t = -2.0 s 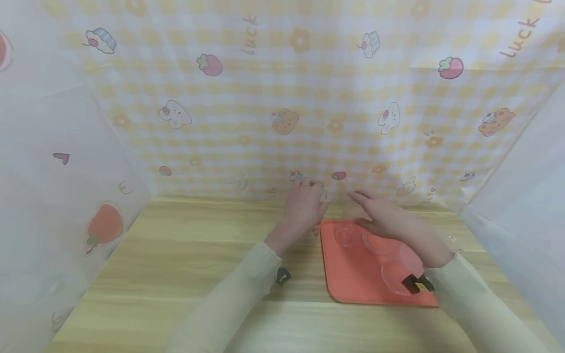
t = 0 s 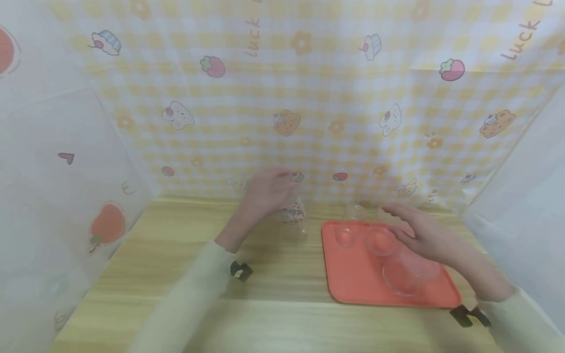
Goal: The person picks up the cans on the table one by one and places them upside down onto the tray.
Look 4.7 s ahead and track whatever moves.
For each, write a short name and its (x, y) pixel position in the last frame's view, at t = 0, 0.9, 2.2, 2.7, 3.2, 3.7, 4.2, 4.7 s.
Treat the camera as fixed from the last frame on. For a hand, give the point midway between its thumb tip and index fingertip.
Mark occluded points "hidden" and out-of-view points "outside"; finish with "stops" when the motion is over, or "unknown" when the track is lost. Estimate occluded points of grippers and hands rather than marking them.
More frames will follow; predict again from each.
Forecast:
clear plastic can with floral label: (290, 208) (280, 213) (292, 217) (298, 217) (302, 219) (303, 216) (304, 210) (306, 210)
left hand: (290, 179) (264, 188) (267, 194) (272, 194) stops
right hand: (384, 221) (392, 223) (383, 221) (374, 218) (363, 216) (360, 218) (354, 216) (350, 212)

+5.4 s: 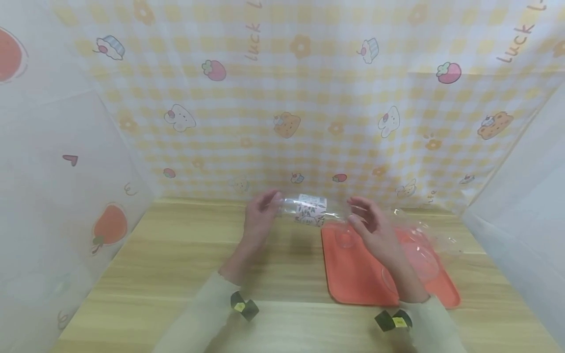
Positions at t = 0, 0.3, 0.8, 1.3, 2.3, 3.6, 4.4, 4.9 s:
clear plastic can with floral label: (311, 210) (314, 209) (314, 211) (318, 209) (332, 211) (346, 214) (353, 219) (360, 226)
left hand: (278, 192) (278, 193) (278, 193) (275, 195) (265, 199) (255, 202) (246, 206) (240, 215)
right hand: (348, 209) (342, 211) (341, 210) (344, 208) (360, 209) (374, 209) (378, 210) (382, 214)

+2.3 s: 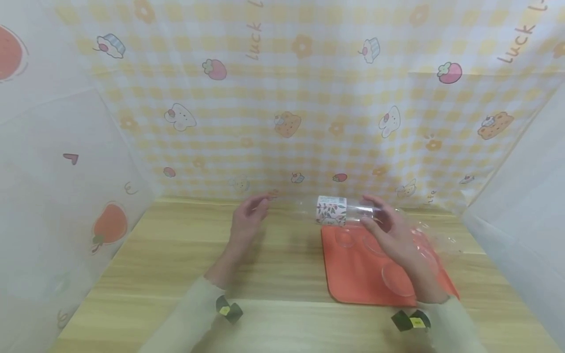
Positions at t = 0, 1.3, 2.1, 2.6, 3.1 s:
clear plastic can with floral label: (333, 211) (347, 214) (353, 219) (361, 226) (362, 231)
left hand: (265, 199) (256, 202) (247, 206) (240, 214) (237, 219)
right hand: (360, 208) (374, 209) (378, 210) (382, 214) (382, 219)

